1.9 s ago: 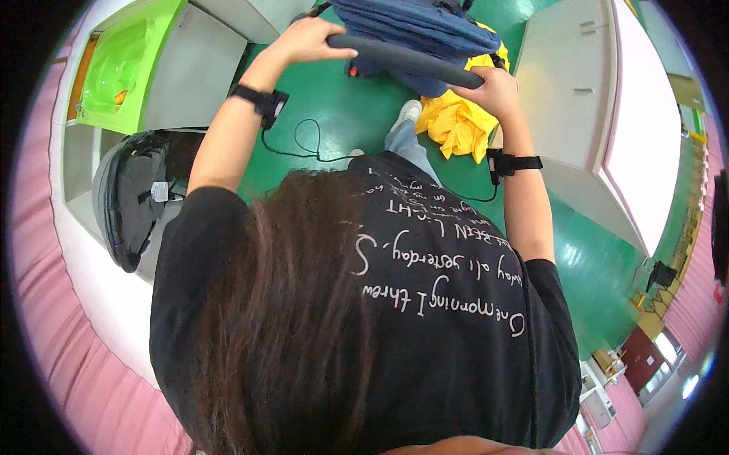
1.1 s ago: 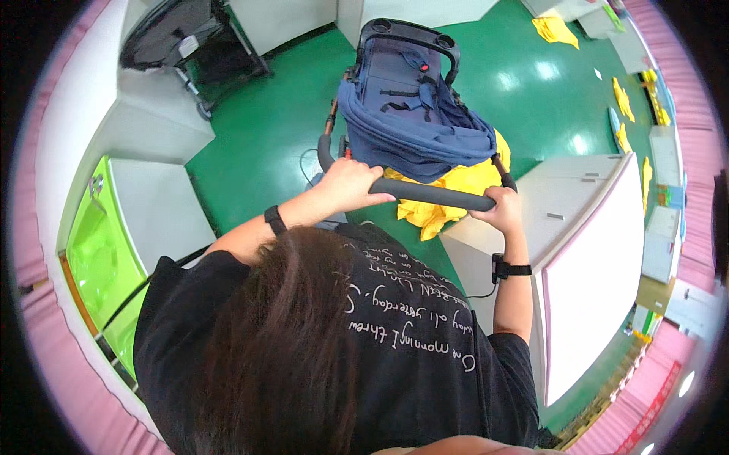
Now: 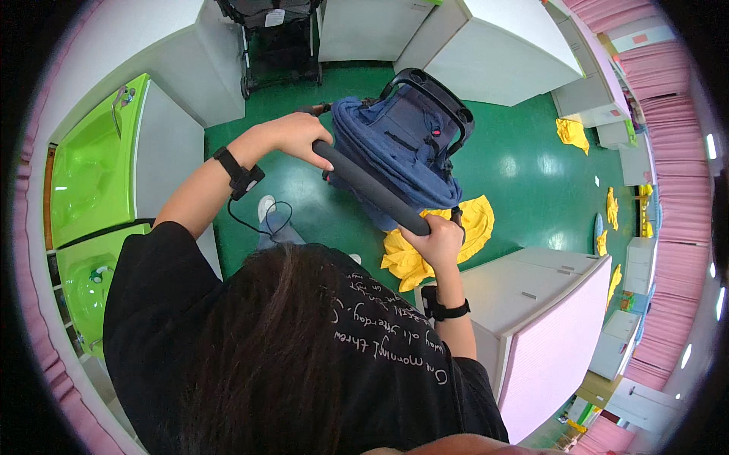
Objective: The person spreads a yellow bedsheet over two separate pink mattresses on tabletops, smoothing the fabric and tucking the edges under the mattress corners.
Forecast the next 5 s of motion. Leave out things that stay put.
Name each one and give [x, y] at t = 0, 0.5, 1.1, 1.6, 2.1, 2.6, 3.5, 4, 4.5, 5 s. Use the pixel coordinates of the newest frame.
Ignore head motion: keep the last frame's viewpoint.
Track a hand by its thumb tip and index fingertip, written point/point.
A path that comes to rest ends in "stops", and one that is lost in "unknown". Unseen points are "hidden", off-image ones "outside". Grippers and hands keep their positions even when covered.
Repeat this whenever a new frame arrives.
navy blue stroller: [399, 142] [381, 127] [340, 97] [322, 74] [297, 88] [285, 95] [310, 81] stops
left hand: [327, 168]/[314, 152] [273, 135]/[275, 125] [233, 69]/[221, 69] [225, 59]/[228, 67] [210, 58]/[205, 65] [190, 59]/[186, 67] [328, 154]/[337, 154] [344, 188]/[341, 186] [402, 216]/[400, 216] [408, 240]/[406, 239]
right hand: [405, 227]/[427, 230] [345, 192]/[362, 194] [257, 117]/[278, 119] [222, 76]/[238, 76] [308, 66]/[308, 71] [402, 178]/[403, 181] [338, 315]/[336, 316] [373, 338]/[370, 338] [403, 318]/[401, 318] [407, 289]/[409, 289]

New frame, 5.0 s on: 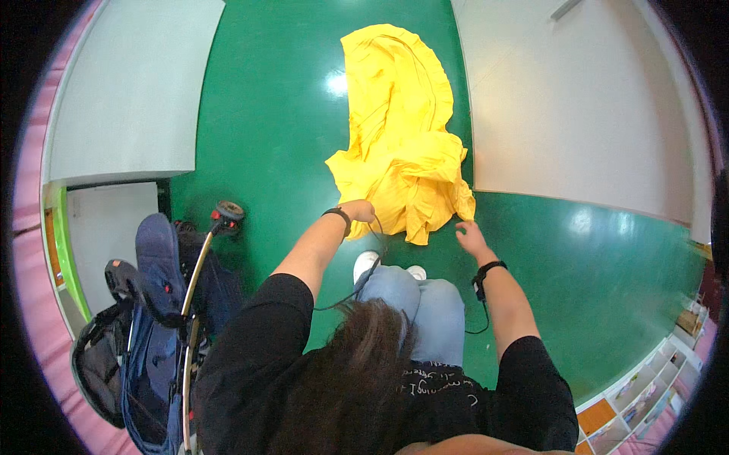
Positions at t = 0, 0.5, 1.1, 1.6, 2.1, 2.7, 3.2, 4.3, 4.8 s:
yellow ruffled bedsheet: [399, 142] [407, 143] [407, 146] [344, 234] [284, 266] [248, 351] [263, 298] hidden hidden
left hand: [372, 219]/[371, 217] [399, 208]/[390, 198] [356, 265]/[356, 261] [307, 320]/[304, 284] [98, 260]/[107, 257] outside/[146, 407] [190, 379]/[191, 351] unknown
right hand: [457, 233]/[458, 226] [456, 205]/[459, 202] [451, 256]/[453, 244] outside/[252, 454] unknown

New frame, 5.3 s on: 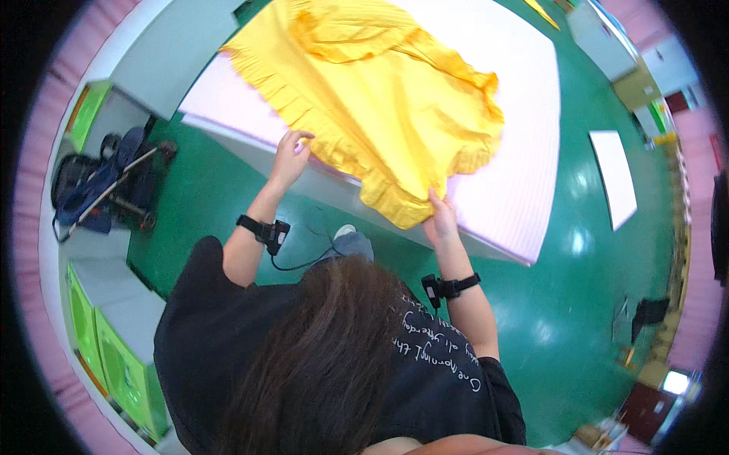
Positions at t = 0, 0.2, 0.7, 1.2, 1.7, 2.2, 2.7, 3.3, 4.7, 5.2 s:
yellow ruffled bedsheet: [382, 97] [361, 88] [383, 73] [398, 95] [380, 100] [345, 82] [298, 65] [271, 78] [279, 91] [282, 88]
left hand: [311, 147]/[315, 138] [288, 166]/[289, 150] [296, 141]/[299, 126] [296, 133]/[293, 122] [244, 107]/[251, 105] [223, 78]/[224, 79] [212, 67]/[222, 65] [183, 109]/[189, 106] [190, 102]/[195, 103] [192, 86]/[201, 87]
right hand: [429, 190]/[427, 176] [442, 169]/[436, 156] [548, 158]/[546, 145] [629, 259]/[629, 261] [534, 215]/[550, 211] [436, 180]/[455, 168] [318, 141]/[333, 120] [301, 158]/[302, 129] [311, 182]/[317, 179] [349, 176]/[345, 192]

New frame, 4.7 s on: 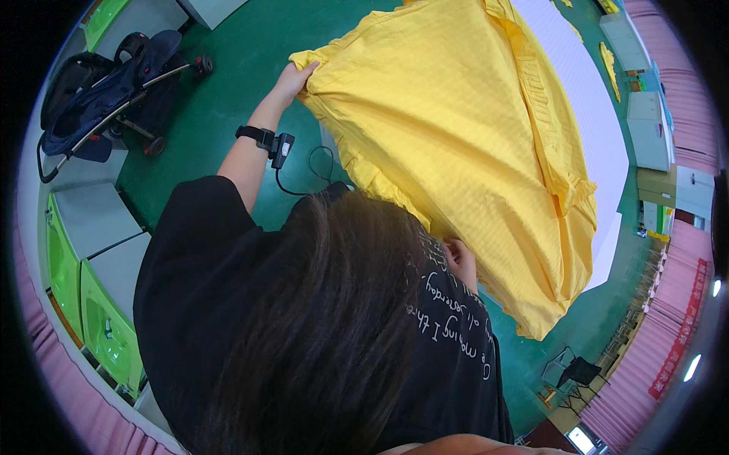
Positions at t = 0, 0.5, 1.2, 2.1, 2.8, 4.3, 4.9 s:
yellow ruffled bedsheet: [461, 148] [463, 143] [467, 154] [467, 154] [542, 246] [554, 267] [562, 261]
left hand: [317, 61]/[318, 60] [336, 44]/[342, 48] [314, 46]/[302, 37] [521, 286]/[524, 288] [542, 319]/[549, 319] [576, 276]/[579, 264] [572, 263]/[570, 255]
right hand: [444, 249]/[447, 244] [472, 254]/[459, 260] [452, 275]/[448, 275] [481, 354]/[477, 351] [531, 326]/[528, 324] [519, 350]/[517, 347] [550, 337]/[547, 335]

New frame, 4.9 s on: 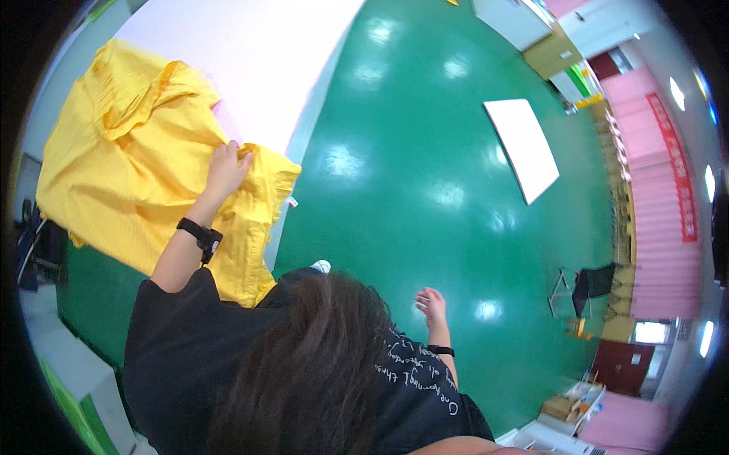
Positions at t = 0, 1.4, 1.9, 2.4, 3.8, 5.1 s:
yellow ruffled bedsheet: [154, 171] [176, 183] [191, 147] [200, 135] [239, 64] [272, 40]
left hand: [250, 155]/[237, 149] [245, 264]/[235, 261] [237, 225]/[211, 227] [253, 204]/[233, 201] [294, 148]/[286, 144] [302, 120]/[285, 132]
right hand: [426, 290]/[423, 288] [199, 91]/[200, 95] outside/[286, 2] [289, 35]/[285, 25] [344, 11]/[335, 5] outside

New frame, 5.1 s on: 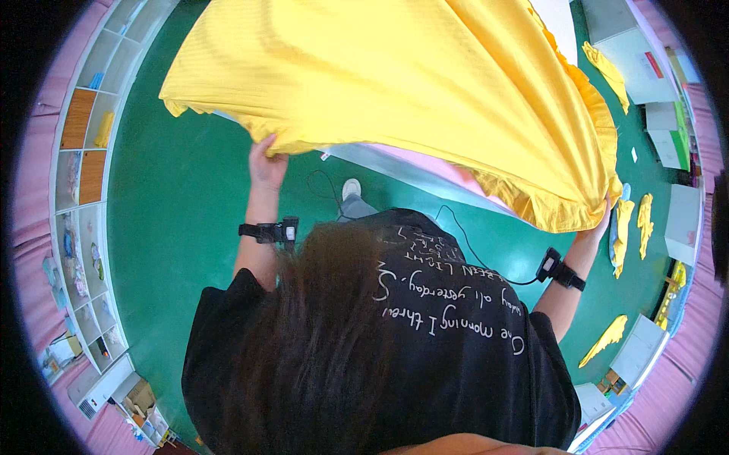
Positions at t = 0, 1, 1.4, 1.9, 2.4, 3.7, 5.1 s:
yellow ruffled bedsheet: [399, 80] [446, 124] [446, 120] [436, 112] [438, 102] [517, 91] outside
left hand: [271, 136]/[270, 121] [398, 171]/[393, 159] [396, 184]/[390, 172] [386, 186]/[380, 182] [488, 193]/[489, 188] [546, 209]/[538, 204] [529, 43]/[510, 23]
right hand: [604, 193]/[593, 177] [564, 195]/[560, 187] [549, 215]/[544, 210] [523, 217]/[519, 218] [544, 191]/[529, 190] [569, 213]/[566, 215] [610, 96]/[607, 96]

